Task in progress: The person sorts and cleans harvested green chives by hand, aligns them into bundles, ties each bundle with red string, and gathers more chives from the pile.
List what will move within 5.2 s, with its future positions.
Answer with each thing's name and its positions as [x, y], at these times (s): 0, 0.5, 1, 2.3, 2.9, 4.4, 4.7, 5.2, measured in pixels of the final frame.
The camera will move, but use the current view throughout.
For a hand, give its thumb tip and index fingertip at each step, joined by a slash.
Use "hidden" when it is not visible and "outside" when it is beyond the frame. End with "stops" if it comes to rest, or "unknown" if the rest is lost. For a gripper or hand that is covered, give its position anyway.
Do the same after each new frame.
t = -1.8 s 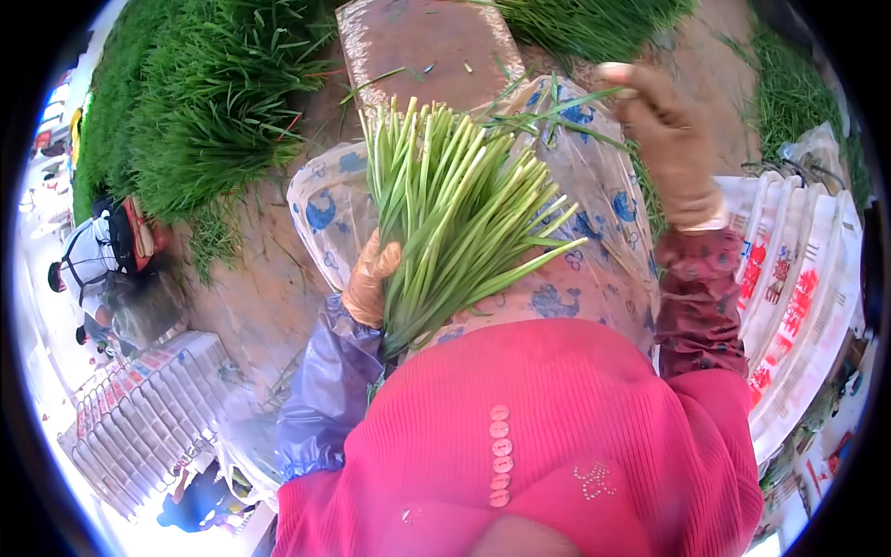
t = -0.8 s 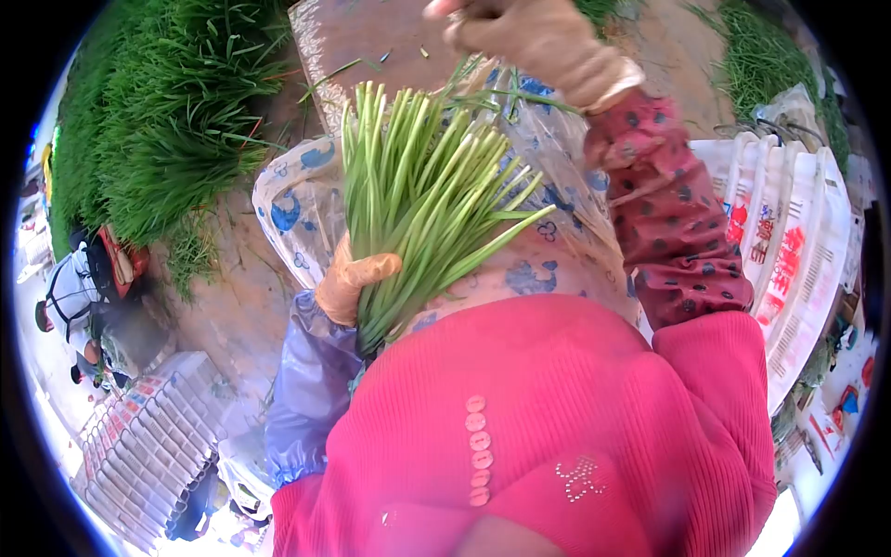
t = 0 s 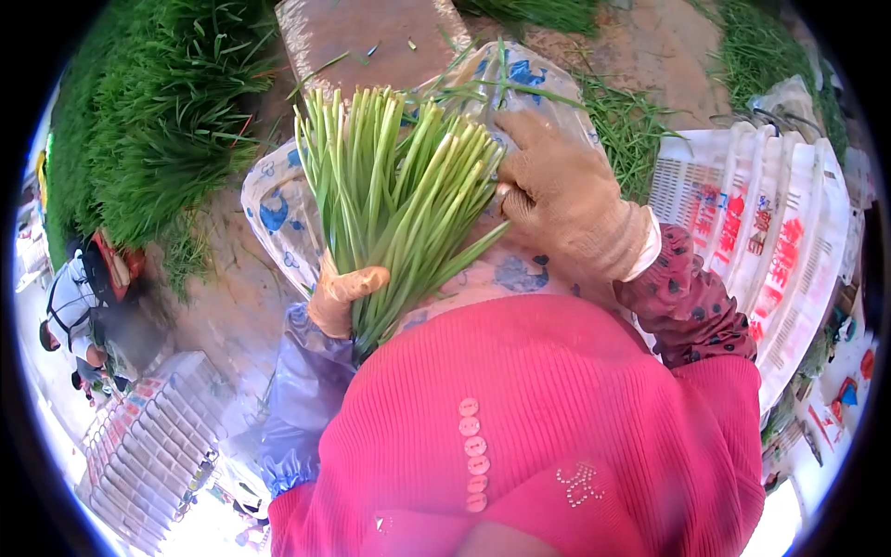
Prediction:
bunch of green chives: [390, 209] [401, 203] hidden [368, 218] [354, 248] outside hidden [408, 24]
right hand: [505, 191]/[514, 181] [554, 117]/[552, 112] unknown

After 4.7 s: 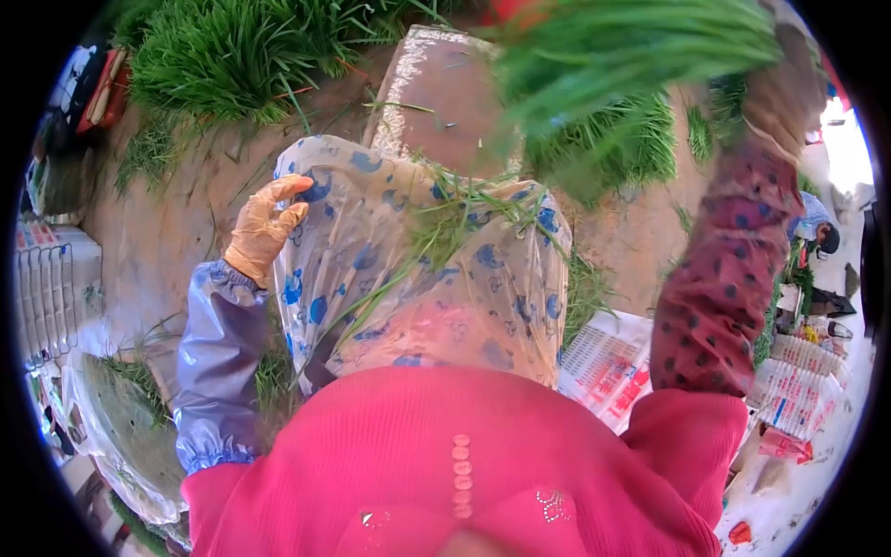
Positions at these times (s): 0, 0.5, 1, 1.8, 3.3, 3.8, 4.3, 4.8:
bunch of green chives: [640, 53] [507, 133] [657, 157] [344, 133] [464, 99] [396, 69] [360, 85] [369, 76]
left hand: [304, 211]/[306, 184] [301, 232]/[296, 205] [558, 229]/[507, 75] [346, 72]/outside [454, 99]/[489, 90] [417, 98]/[454, 80] [386, 105]/[415, 95] [362, 104]/[391, 96]
right hand: [761, 24]/[759, 14] [586, 63]/[590, 46] [682, 61]/[686, 39] [196, 8]/outside [481, 116]/[486, 83] [455, 155]/[456, 102] [416, 209]/[399, 162] [561, 28]/[557, 28]

